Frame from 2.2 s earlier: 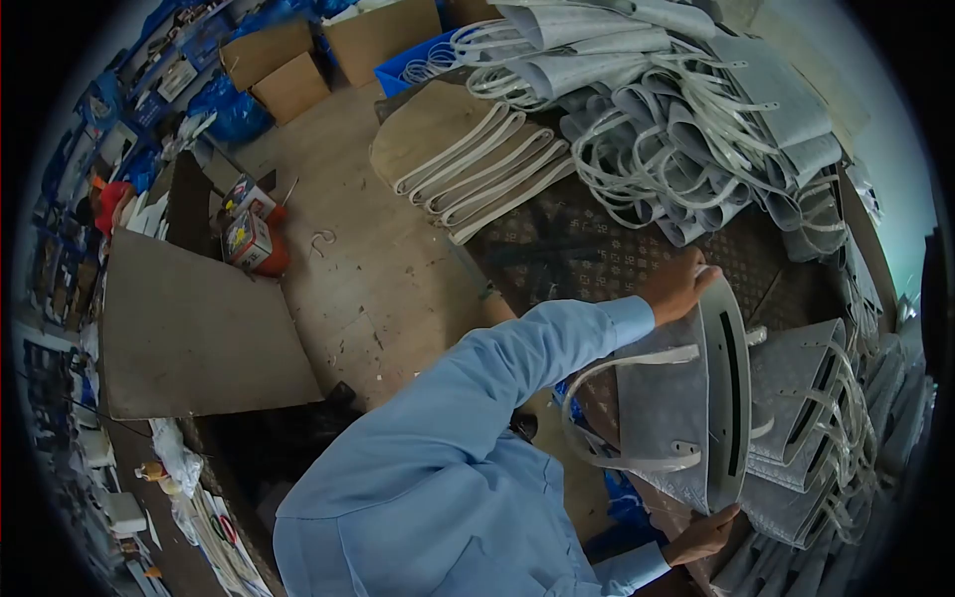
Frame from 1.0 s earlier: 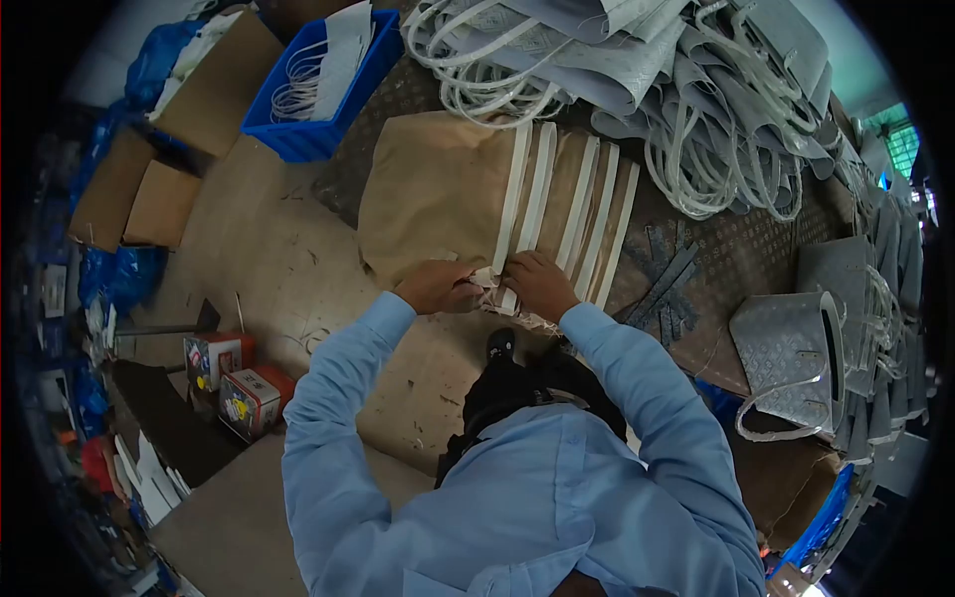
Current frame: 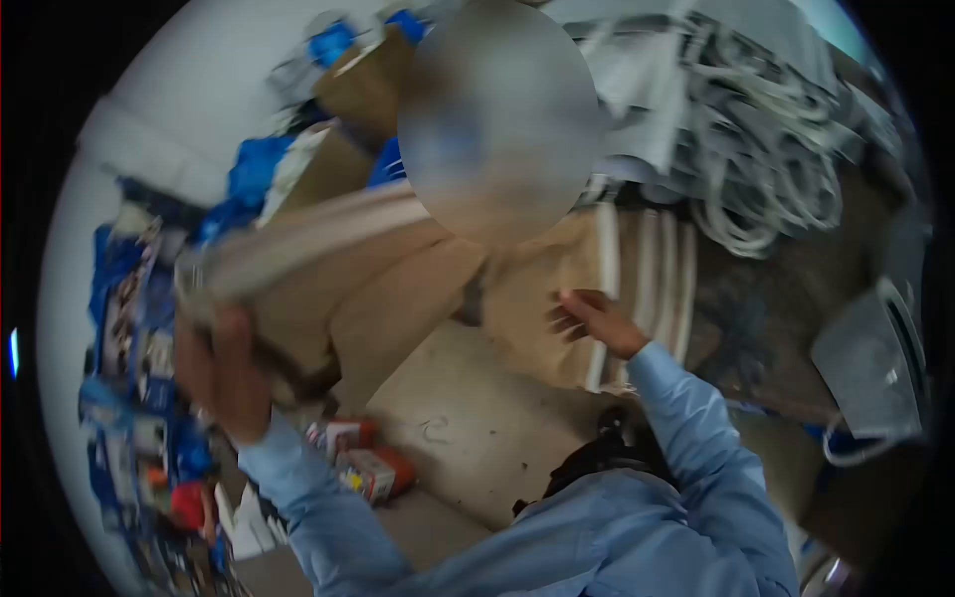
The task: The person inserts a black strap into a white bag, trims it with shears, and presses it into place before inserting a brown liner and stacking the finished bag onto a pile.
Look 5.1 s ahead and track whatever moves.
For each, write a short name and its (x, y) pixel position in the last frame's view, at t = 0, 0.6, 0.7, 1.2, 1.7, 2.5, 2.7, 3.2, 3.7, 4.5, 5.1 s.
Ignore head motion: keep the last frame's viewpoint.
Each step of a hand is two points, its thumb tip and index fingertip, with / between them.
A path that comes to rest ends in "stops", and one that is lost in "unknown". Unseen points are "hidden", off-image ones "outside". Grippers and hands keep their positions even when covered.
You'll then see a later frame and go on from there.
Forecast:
gray-white patterned tote bag: (871, 366) (879, 371) (880, 371) (886, 375) (897, 369) (892, 414) (898, 408) (886, 385) (886, 379) (884, 338) (877, 342)
tan fabric liner with white trim: (358, 291) (894, 309) (919, 404) hidden hidden (885, 349) (893, 339) (904, 346) (897, 342) (898, 358) (900, 350)
left hand: (240, 312)/(246, 283) (767, 453)/(780, 425) (786, 376)/(783, 350) (885, 287)/(871, 275) (902, 317)/(882, 277) (912, 369)/(914, 352) (916, 348)/(917, 324) (914, 351)/(910, 324) (899, 385)/(891, 363) (890, 308)/(874, 285) (888, 322)/(875, 285)
right hand: (574, 302)/(559, 298) (869, 485)/(879, 453) unknown

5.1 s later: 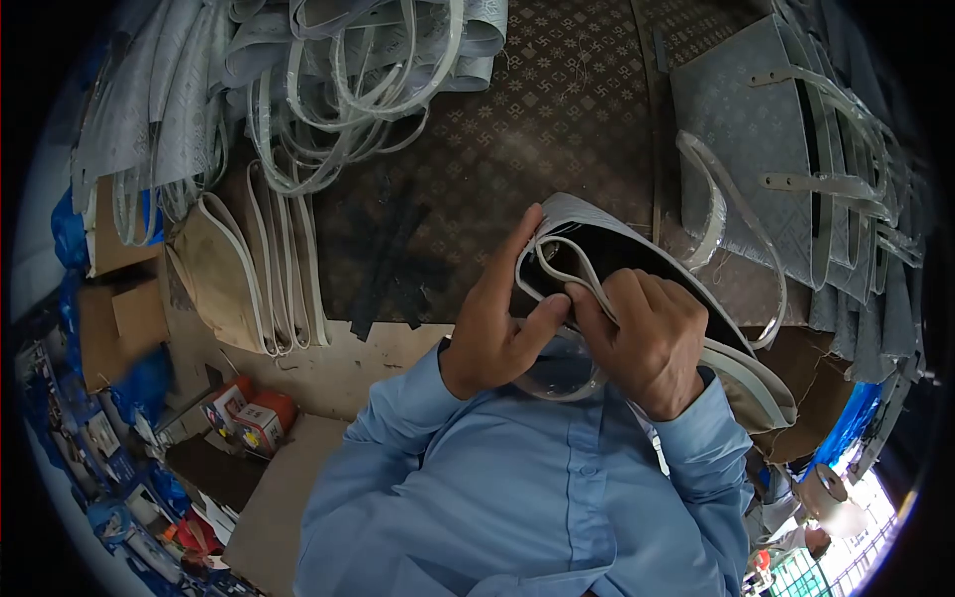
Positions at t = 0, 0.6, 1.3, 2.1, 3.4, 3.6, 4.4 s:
gray-white patterned tote bag: (619, 269) (602, 255) (637, 294) (632, 313) (627, 299) (648, 312) (684, 311)
tan fabric liner with white trim: (649, 321) (643, 311) (681, 341) (654, 324) (670, 306) (691, 321) (719, 328)
left hand: (557, 299)/(529, 210) (536, 262)/(530, 223) (528, 256)/(534, 234) (493, 289)/(512, 255) (487, 301)/(498, 296) (490, 316)/(500, 303) (486, 298)/(520, 304)
right hand: (581, 288)/(613, 309) (564, 287)/(595, 307) (542, 289)/(571, 290) (574, 335)/(597, 326) (575, 331)/(591, 328) (569, 339)/(591, 343) (570, 345)/(593, 343)

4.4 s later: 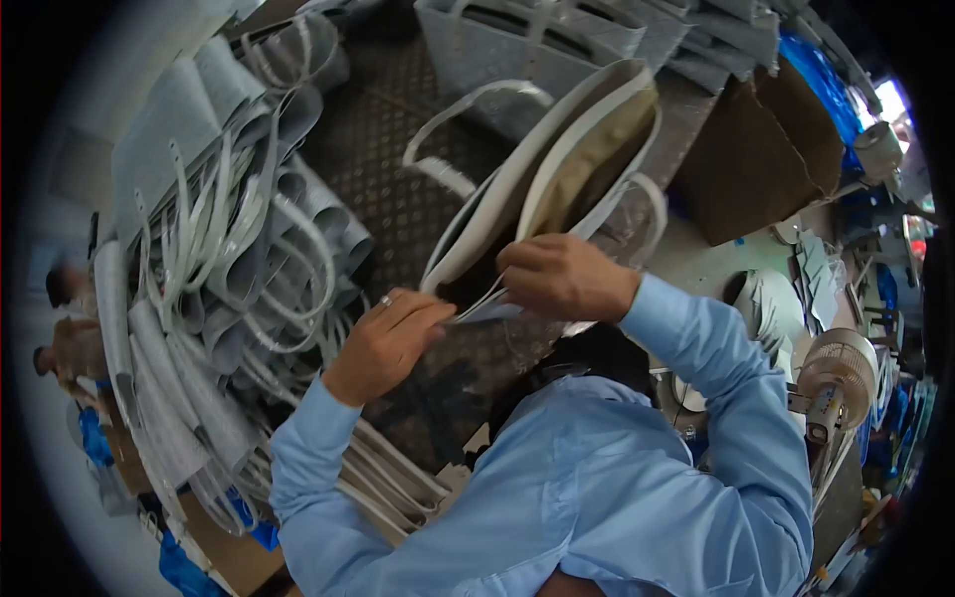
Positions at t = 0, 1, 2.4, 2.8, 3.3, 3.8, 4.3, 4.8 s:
gray-white patterned tote bag: (534, 201) (602, 116) (578, 129) (576, 129) (566, 138) (565, 164) (586, 169) (587, 168)
tan fabric liner with white trim: (564, 179) (624, 133) (576, 143) (570, 146) (559, 160) (565, 180) (580, 170) (585, 168)
left hand: (436, 327)/(449, 308) (630, 140)/(627, 115) (621, 149)/(613, 138) (626, 149)/(616, 136) (623, 146)/(615, 140) (630, 150)/(615, 139) (664, 148)/(657, 142) (660, 145)/(655, 139)
right hand: (514, 300)/(520, 282) (655, 167)/(651, 135) (652, 136)/(649, 124) (655, 130)/(652, 124) (645, 121)/(659, 122) (645, 125)/(656, 131) (646, 126)/(670, 138) (644, 138)/(637, 140)

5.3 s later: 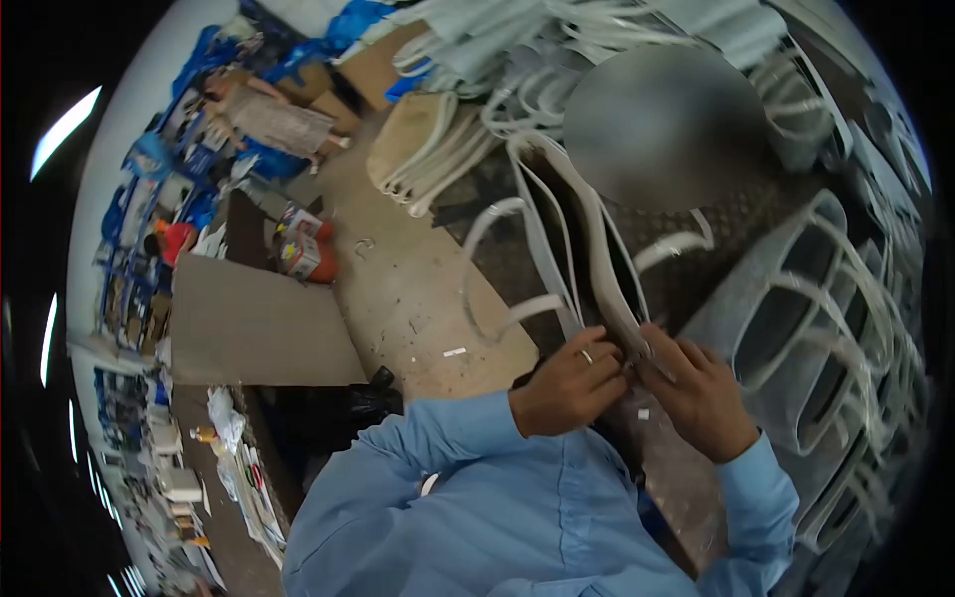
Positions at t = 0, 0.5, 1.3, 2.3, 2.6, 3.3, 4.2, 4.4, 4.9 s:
gray-white patterned tote bag: (575, 254) (538, 273) (556, 273) (583, 249) (600, 244) (590, 242) (580, 249) (581, 251) (593, 251)
tan fabric liner with white trim: (579, 246) (563, 250) (595, 237) (598, 242) (607, 240) (602, 236) (597, 241) stops
left hand: (615, 387)/(620, 382) (581, 401)/(580, 392) (647, 396)/(637, 391) (548, 161)/(555, 152) (535, 170)/(549, 168) (537, 192)/(559, 199) (571, 244)/(584, 260) (574, 247)/(582, 261) (565, 278)/(571, 266)
right hand: (657, 384)/(649, 367) (625, 394)/(606, 383) (669, 362)/(670, 340) (617, 382)/(637, 363) (675, 376)/(695, 353) (619, 318)/(635, 293) (584, 278)/(597, 274) (582, 280)/(595, 278) (584, 304)/(604, 289)

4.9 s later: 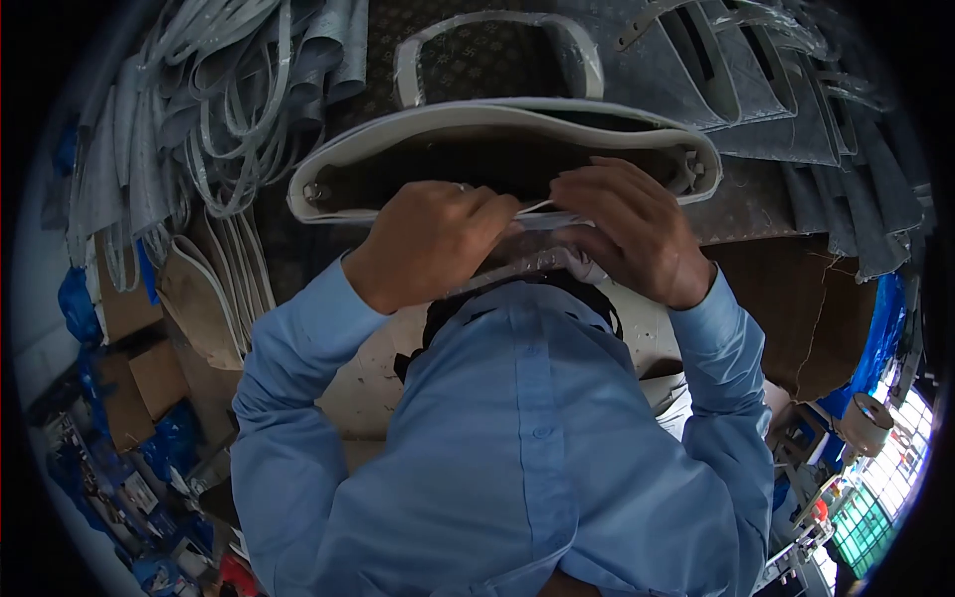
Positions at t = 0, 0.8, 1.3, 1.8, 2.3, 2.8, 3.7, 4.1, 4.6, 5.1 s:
gray-white patterned tote bag: (504, 172) (550, 179) (540, 187) (479, 199) (469, 213) (448, 206) (473, 176) (546, 185) (588, 191) (584, 217)
tan fabric liner with white trim: (504, 160) (550, 172) (540, 183) (476, 189) (465, 203) (446, 189) (472, 171) (558, 173) (596, 179) (634, 195)
left hand: (516, 229)/(500, 212) (607, 238)/(605, 221) (571, 248)/(560, 224) (444, 258)/(444, 231) (371, 265)/(365, 257) (299, 262)/(292, 215) (280, 206)/(308, 159) (332, 231)/(313, 177) (441, 187)/(447, 151) (638, 173)/(634, 161)
right hand: (573, 228)/(583, 194) (675, 228)/(680, 200) (674, 236)/(683, 212) (549, 247)/(559, 224) (638, 227)/(651, 212) (620, 240)/(620, 212) (324, 257)/(325, 244) (523, 246)/(534, 196) (694, 221)/(714, 203) (706, 190)/(707, 185)

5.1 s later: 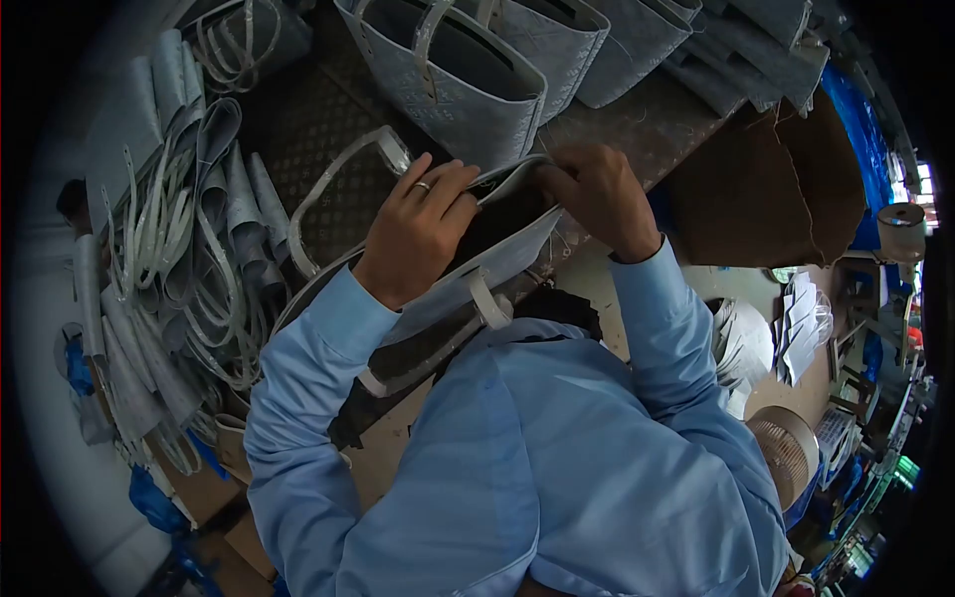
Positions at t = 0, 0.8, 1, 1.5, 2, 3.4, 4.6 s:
gray-white patterned tote bag: (455, 269) (442, 275) (444, 266) (433, 261) (433, 271) (417, 259) (366, 291)
tan fabric liner with white trim: (485, 224) (480, 224) (478, 212) (478, 221) (475, 211) (393, 243) (351, 273)
left hand: (472, 208)/(464, 201) (462, 202)/(453, 196) (457, 196)/(447, 190) (485, 215)/(459, 225) (492, 188)/(456, 204) (514, 161)/(492, 174) (310, 294)/(301, 263)
right hand: (545, 172)/(551, 165) (523, 181)/(512, 168) (531, 179)/(542, 162) (534, 163)/(535, 166) (468, 157)/(507, 147) (538, 151)/(540, 159) (387, 224)/(380, 209)

